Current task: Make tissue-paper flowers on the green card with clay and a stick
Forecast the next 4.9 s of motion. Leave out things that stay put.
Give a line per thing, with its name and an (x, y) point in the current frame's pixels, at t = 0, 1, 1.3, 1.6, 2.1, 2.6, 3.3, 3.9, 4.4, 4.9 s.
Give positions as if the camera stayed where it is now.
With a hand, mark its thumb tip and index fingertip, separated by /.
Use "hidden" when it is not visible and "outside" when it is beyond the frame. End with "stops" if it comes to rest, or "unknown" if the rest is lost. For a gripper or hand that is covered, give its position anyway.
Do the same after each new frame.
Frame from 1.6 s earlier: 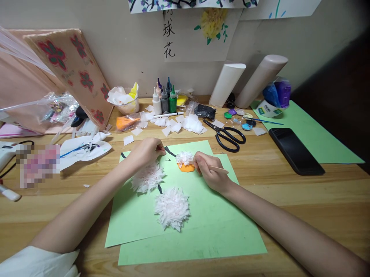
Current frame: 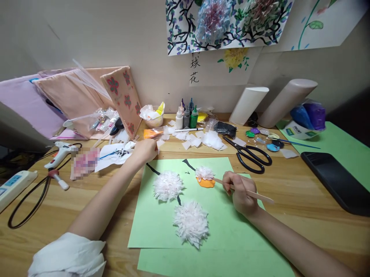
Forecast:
wooden craft stick: (243, 190) (233, 179) (231, 183) (235, 184) (234, 186) stops
white tissue square: (160, 143) (198, 169) (208, 172) (212, 174) (214, 173) (214, 174) (212, 172) (209, 172) stops
left hand: (155, 151)/(155, 152) (197, 166)/(197, 168) (207, 161)/(206, 165) (215, 176)/(213, 172) (211, 173)/(210, 172) (211, 172)/(211, 171) (208, 167)/(207, 168) (199, 154)/(200, 155) (204, 170)/(202, 172) (206, 173)/(206, 171)
right hand: (233, 175)/(229, 193) (220, 170)/(209, 167) (212, 177)/(210, 180) (216, 173)/(211, 181) (216, 175)/(209, 181) (214, 179)/(207, 175) (214, 176)/(212, 175) (213, 180)/(209, 178) (224, 178)/(209, 177) (214, 178)/(213, 181)

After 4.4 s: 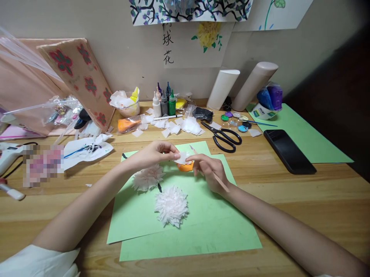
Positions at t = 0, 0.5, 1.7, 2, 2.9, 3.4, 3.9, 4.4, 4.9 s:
wooden craft stick: (208, 168) (206, 167) (201, 172) (204, 170) (203, 173) (203, 171) (203, 174) (204, 175) (204, 164)
white tissue square: (182, 158) (184, 159) (174, 162) (179, 171) (182, 163) (185, 161) hidden hidden hidden
left hand: (180, 157)/(180, 158) (182, 158)/(183, 157) (179, 159)/(177, 161) (181, 169)/(181, 171) (180, 159)/(179, 159) (166, 157)/(170, 159) stops
right hand: (199, 162)/(186, 162) (190, 162)/(190, 166) (192, 164)/(188, 176) (193, 161)/(187, 172) (192, 165)/(189, 177) (192, 162)/(191, 175) (193, 163)/(193, 178) (194, 165)/(193, 178) (194, 154)/(196, 172)

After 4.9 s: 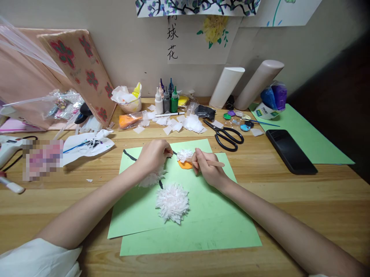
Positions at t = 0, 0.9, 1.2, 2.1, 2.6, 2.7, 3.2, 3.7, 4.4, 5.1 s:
wooden craft stick: (206, 162) (206, 165) (205, 165) (214, 169) (214, 170) (208, 170) (201, 167) (207, 172) (204, 168) (204, 168)
white tissue square: hidden hidden hidden hidden hidden (167, 139) (177, 168) (181, 162) (184, 158) hidden
left hand: (167, 153)/(171, 156) (167, 153)/(171, 155) (168, 153)/(171, 155) (169, 140)/(172, 131) (171, 138)/(173, 131) (173, 138)/(175, 136) (182, 165)/(181, 172) (181, 157)/(181, 162) (170, 153)/(171, 155) (168, 154)/(171, 156)
right hand: (196, 151)/(198, 169) (196, 153)/(197, 170) (196, 153)/(196, 171) (206, 156)/(202, 174) (205, 157)/(201, 175) (202, 160)/(200, 177) (191, 160)/(192, 174) (200, 163)/(198, 177) (192, 157)/(192, 172) (193, 158)/(191, 173)

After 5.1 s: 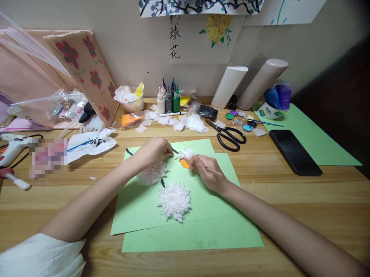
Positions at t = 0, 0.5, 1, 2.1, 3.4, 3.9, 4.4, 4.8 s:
wooden craft stick: (206, 168) (206, 168) (205, 165) (205, 166) hidden hidden hidden (220, 161)
left hand: (170, 153)/(172, 155) (170, 153)/(173, 155) (169, 153)/(172, 155) (165, 154)/(171, 156) (166, 153)/(171, 156) (166, 154)/(171, 157) (156, 142)/(152, 144) (162, 150)/(161, 151)

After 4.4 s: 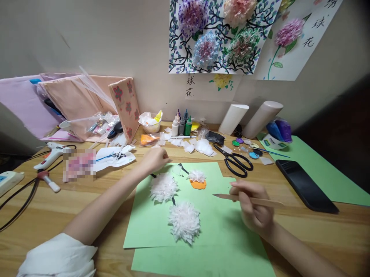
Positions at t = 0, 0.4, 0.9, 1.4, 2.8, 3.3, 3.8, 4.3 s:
wooden craft stick: hidden (229, 184) (248, 193) (232, 182) (230, 175) (229, 174) (229, 176) (226, 177)
white tissue square: hidden hidden (211, 183) (210, 178) (207, 175) hidden hidden hidden
left hand: (171, 160)/(167, 161) (175, 168)/(174, 169) (207, 179)/(206, 178) (200, 166)/(197, 168) (174, 168)/(170, 168) stops

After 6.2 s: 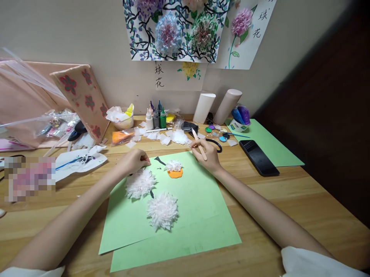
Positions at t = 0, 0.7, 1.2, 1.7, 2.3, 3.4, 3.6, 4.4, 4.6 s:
wooden craft stick: (199, 145) (196, 159) (208, 167) (202, 168) (200, 166) (199, 167) (201, 170) (199, 170) (199, 168)
white tissue square: (190, 145) (186, 169) (186, 168) (183, 167) (182, 166) hidden hidden hidden hidden
right hand: (193, 149)/(192, 149) (188, 165)/(192, 164) (212, 156)/(204, 171) (204, 159)/(199, 174) (201, 157)/(197, 171) (197, 160)/(195, 173) (201, 162)/(198, 176) (199, 163)/(196, 176) (197, 160)/(195, 173)

